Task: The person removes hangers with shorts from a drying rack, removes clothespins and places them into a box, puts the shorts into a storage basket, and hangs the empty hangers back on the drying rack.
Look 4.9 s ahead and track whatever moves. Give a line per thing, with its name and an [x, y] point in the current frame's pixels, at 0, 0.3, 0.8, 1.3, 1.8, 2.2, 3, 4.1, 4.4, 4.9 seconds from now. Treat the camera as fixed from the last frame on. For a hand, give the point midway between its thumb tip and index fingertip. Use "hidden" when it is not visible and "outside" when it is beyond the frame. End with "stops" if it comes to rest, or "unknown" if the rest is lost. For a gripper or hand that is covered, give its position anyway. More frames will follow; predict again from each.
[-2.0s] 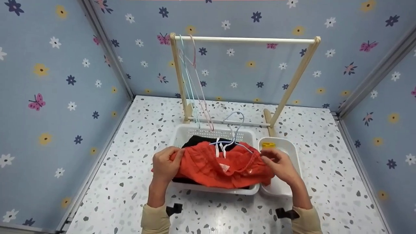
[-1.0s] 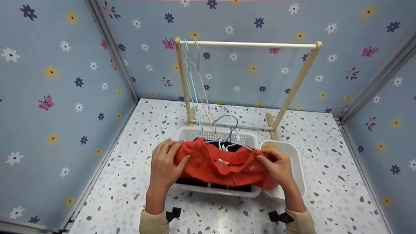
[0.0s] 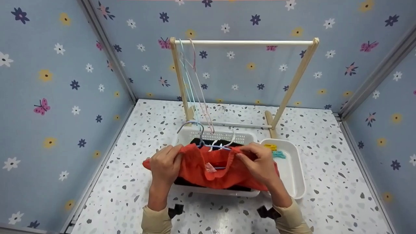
red shorts: [214, 169] [210, 170] [207, 170] [206, 166] [201, 160] [202, 159] [199, 158] [207, 162] [209, 163] [214, 163]
blue wire hanger: [204, 148] [201, 149] [193, 146] [182, 141] [175, 134] [173, 129] [177, 123] [215, 130] [220, 131] [240, 139]
left hand: [178, 145] [175, 147] [166, 145] [155, 142] [146, 138] [145, 135] [149, 129] [188, 129] [192, 130] [210, 131]
right hand: [231, 150] [223, 151] [231, 149] [244, 146] [245, 143] [247, 140] [238, 134] [253, 148] [275, 135] [280, 142]

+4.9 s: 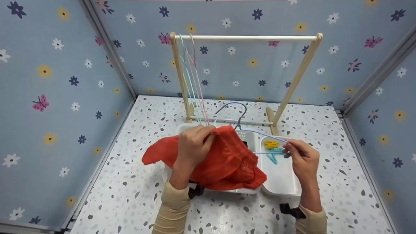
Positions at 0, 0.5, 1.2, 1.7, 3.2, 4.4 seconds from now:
blue wire hanger: [240, 136] [251, 139] [266, 145] [279, 143] [265, 122] [227, 74]
left hand: [210, 128] [212, 131] [201, 134] [199, 139] [181, 113] [175, 70]
right hand: [281, 140] [294, 144] [309, 152] [320, 156] [304, 147] [255, 104]

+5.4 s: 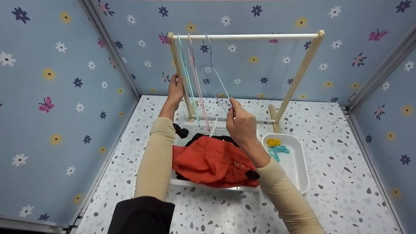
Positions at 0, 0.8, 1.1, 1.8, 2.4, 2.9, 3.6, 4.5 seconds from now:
red shorts: [213, 162] [213, 162] [213, 162] [213, 162] [211, 163] [210, 159] [215, 152] [216, 153]
blue wire hanger: [213, 77] [205, 80] stops
left hand: [178, 72] [176, 76] [167, 87] [160, 137] [177, 156] [181, 156] [181, 147] [178, 156]
right hand: [226, 101] [221, 118] [224, 123] [245, 151] [234, 168] [230, 159] [237, 143] [238, 163]

